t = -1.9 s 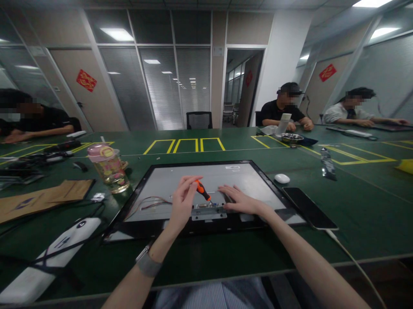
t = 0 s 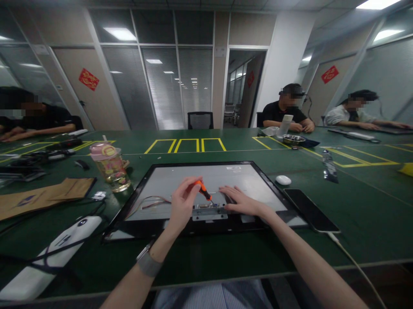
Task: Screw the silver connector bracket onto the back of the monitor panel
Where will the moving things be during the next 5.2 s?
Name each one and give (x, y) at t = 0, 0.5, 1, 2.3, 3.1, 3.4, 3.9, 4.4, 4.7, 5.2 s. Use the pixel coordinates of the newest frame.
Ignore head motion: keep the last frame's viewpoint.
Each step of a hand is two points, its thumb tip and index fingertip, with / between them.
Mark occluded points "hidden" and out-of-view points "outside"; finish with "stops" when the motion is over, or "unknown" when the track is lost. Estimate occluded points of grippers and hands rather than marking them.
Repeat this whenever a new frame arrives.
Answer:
orange and black screwdriver: (205, 192) (222, 213) (213, 209) (204, 191) (211, 193) (216, 192) (208, 192) stops
left hand: (200, 185)/(203, 179) (221, 202)/(223, 200) (213, 209)/(213, 211) (204, 190)/(199, 181) (210, 193)/(214, 182) (218, 187)/(221, 182) (204, 179)/(208, 176) (209, 184)/(212, 178) (206, 182)/(211, 173) (204, 181)/(210, 173)

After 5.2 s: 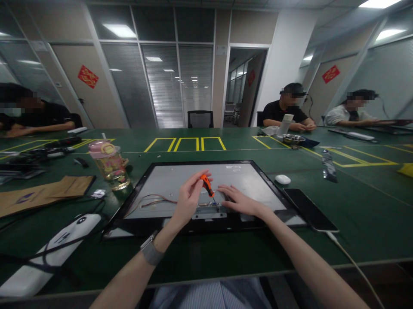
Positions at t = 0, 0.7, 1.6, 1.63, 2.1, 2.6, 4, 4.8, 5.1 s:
left hand: (203, 180)/(209, 172) (206, 183)/(204, 180) (210, 187)/(211, 176) (210, 186)/(212, 176) (208, 184)/(211, 172) (207, 184)/(211, 170) (207, 183)/(210, 177) (202, 180)/(209, 174) (200, 178)/(207, 172)

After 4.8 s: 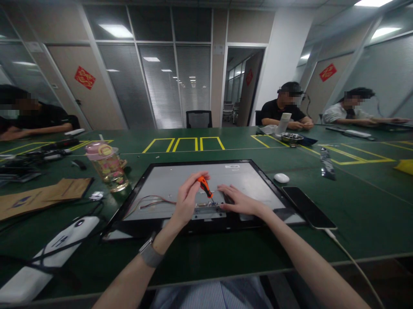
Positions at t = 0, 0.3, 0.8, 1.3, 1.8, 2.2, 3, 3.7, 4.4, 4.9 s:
left hand: (200, 180)/(208, 174) (199, 178)/(206, 172) (201, 182)/(209, 175) (199, 179)/(206, 173) (201, 180)/(206, 171) (202, 180)/(207, 173) (205, 181)/(209, 175) (210, 184)/(208, 179) (208, 184)/(208, 176) (211, 188)/(211, 179)

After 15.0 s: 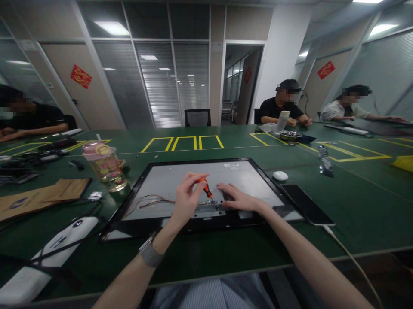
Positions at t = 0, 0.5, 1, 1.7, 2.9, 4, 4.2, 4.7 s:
left hand: (206, 182)/(209, 176) (206, 182)/(209, 179) (205, 181)/(208, 176) (207, 183)/(206, 179) (204, 180)/(207, 178) (202, 179)/(206, 175) (198, 177)/(206, 173) (197, 177)/(205, 173)

